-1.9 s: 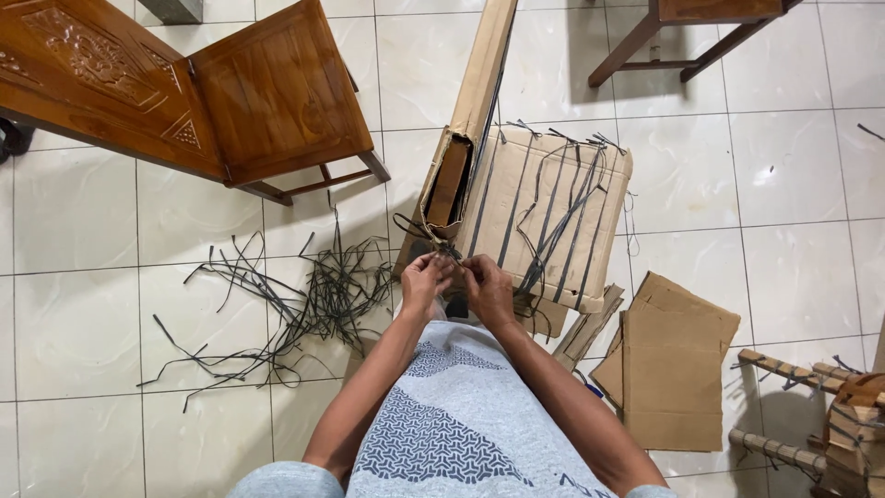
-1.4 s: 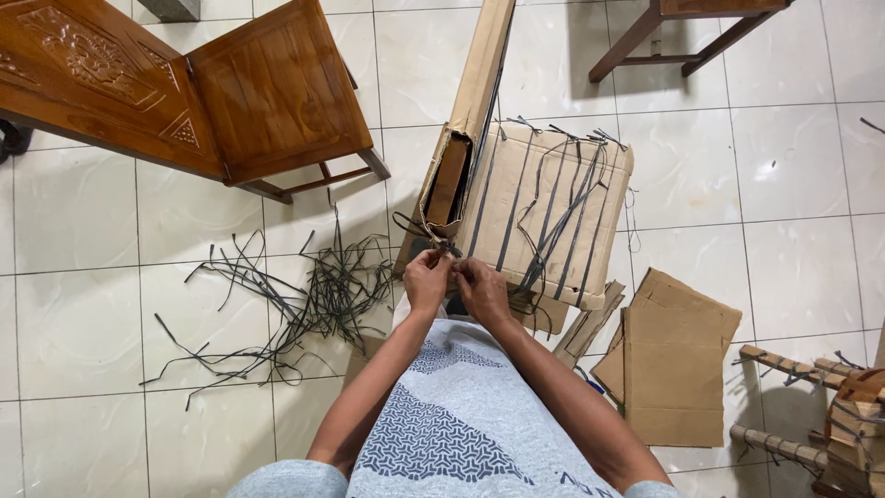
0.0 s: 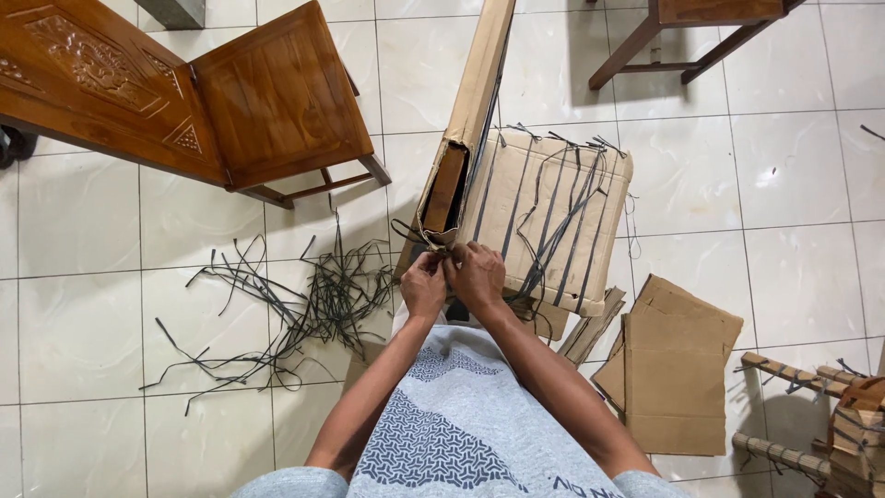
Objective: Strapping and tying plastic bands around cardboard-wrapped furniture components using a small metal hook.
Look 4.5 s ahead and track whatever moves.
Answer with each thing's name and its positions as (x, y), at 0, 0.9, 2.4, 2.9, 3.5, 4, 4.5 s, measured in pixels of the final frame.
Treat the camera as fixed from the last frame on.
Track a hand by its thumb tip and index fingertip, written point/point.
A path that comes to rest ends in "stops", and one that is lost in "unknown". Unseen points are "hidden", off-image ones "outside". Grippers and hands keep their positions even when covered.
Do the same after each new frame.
right hand: (451, 255)/(455, 259) (451, 255)/(455, 260) (454, 260)/(456, 255) (453, 260)/(453, 259) (455, 263)/(455, 262) (457, 277)/(451, 281) (456, 289)/(453, 288)

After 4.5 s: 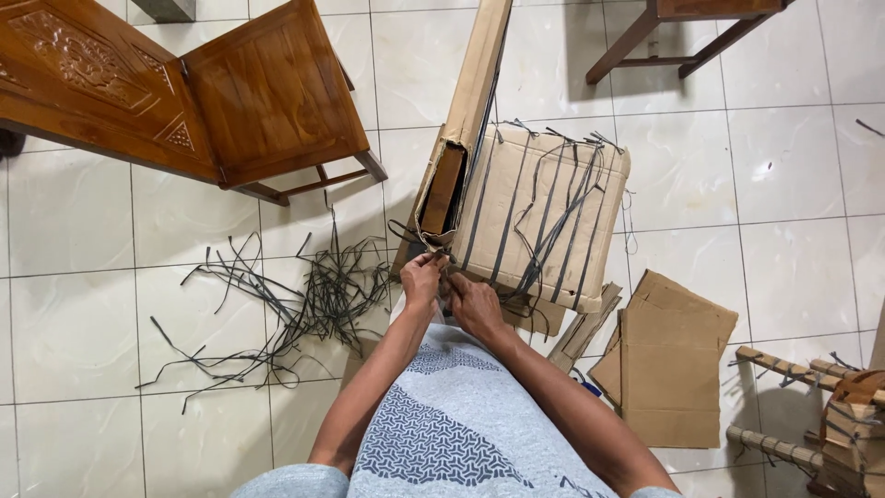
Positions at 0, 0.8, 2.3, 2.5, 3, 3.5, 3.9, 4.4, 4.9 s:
knotted dark plastic band: (438, 252) (438, 251) (436, 243) (437, 244) (435, 242) (442, 244) (428, 229) stops
left hand: (444, 257)/(440, 257) (440, 256)/(438, 257) (444, 254)/(440, 254) (447, 255)/(443, 255) (442, 255)/(433, 249) (445, 272)/(435, 257) (413, 305)/(409, 294) (367, 345)/(366, 338) (365, 346)/(366, 341)
right hand: (454, 289)/(451, 288) (452, 286)/(450, 286) (464, 301)/(462, 300) (465, 304)/(463, 302) (468, 312)/(466, 310) (465, 318)/(463, 319) (459, 325)/(455, 324) (440, 348)/(435, 352) (437, 361)/(432, 369)

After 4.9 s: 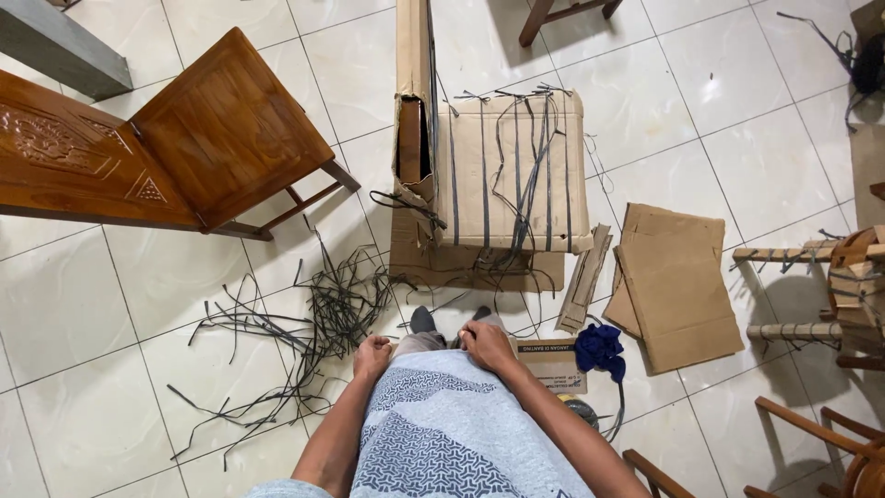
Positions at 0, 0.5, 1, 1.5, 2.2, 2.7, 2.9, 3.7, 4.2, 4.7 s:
thin gray plastic band: (503, 202) (503, 202) (503, 202) (503, 202) (539, 205) (559, 202) (541, 204) (520, 218) stops
left hand: (390, 346)/(389, 341) (428, 336)/(425, 332) (463, 330)/(461, 325) (480, 320)/(478, 316) (512, 216)/(512, 215) (515, 212)/(512, 212) (521, 218)/(519, 215) (516, 211)/(520, 212) (521, 216)/(522, 215) (515, 222)/(517, 221)
right hand: (465, 333)/(462, 342) (516, 329)/(511, 336) (554, 321)/(551, 328) (562, 291)/(555, 290) (552, 211)/(558, 213) (562, 214)/(564, 214) (556, 223)/(551, 222) (541, 231)/(535, 234) (541, 228)/(536, 231) (533, 223)/(534, 228)

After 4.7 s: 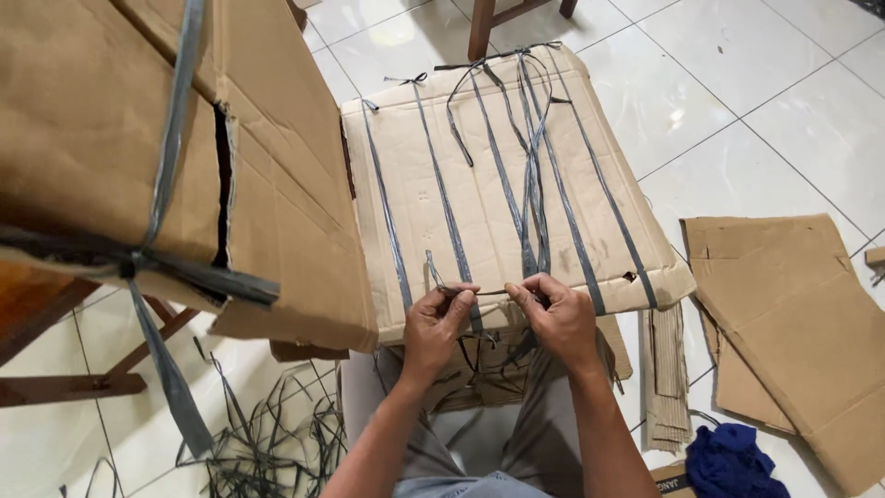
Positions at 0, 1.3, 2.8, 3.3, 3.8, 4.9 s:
thin gray plastic band: (491, 292) (459, 315) (268, 66) (282, 88) (349, 135) (327, 374)
left hand: (472, 294)/(477, 290) (409, 334)/(420, 331) (185, 253)/(181, 244) (197, 241)/(191, 226) (206, 289)/(198, 269) (307, 389)/(327, 369)
right hand: (508, 287)/(515, 297) (506, 287)/(514, 302) (263, 68)/(260, 72) (293, 99)/(281, 97) (387, 184)/(370, 174) (374, 338)/(349, 312)

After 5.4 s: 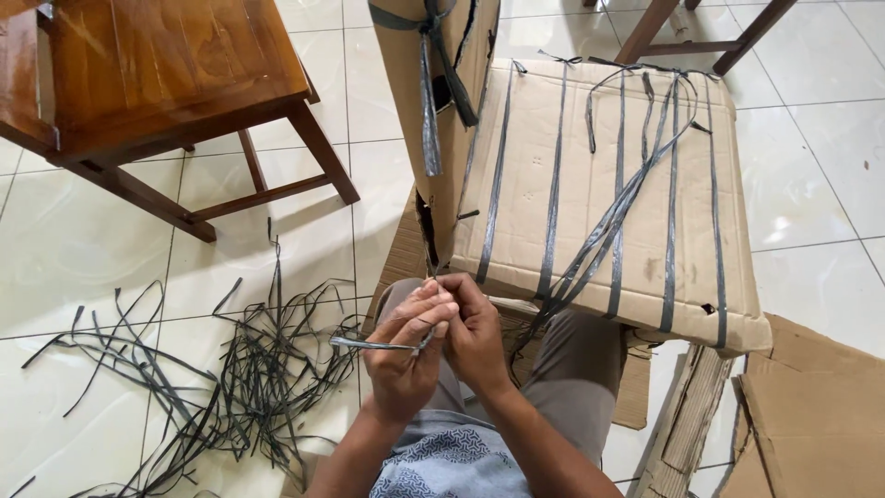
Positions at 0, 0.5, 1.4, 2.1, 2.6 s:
thin gray plastic band: (431, 279) (436, 287) (441, 281) (447, 285) (466, 284)
left hand: (448, 320)/(455, 307) (428, 337)/(439, 328) (463, 362)/(474, 350) (441, 275)/(451, 263) (449, 279)/(465, 269)
right hand: (437, 303)/(429, 291) (443, 303)/(433, 302) (450, 296)/(432, 317) (458, 294)/(438, 292) (442, 314)/(443, 311)

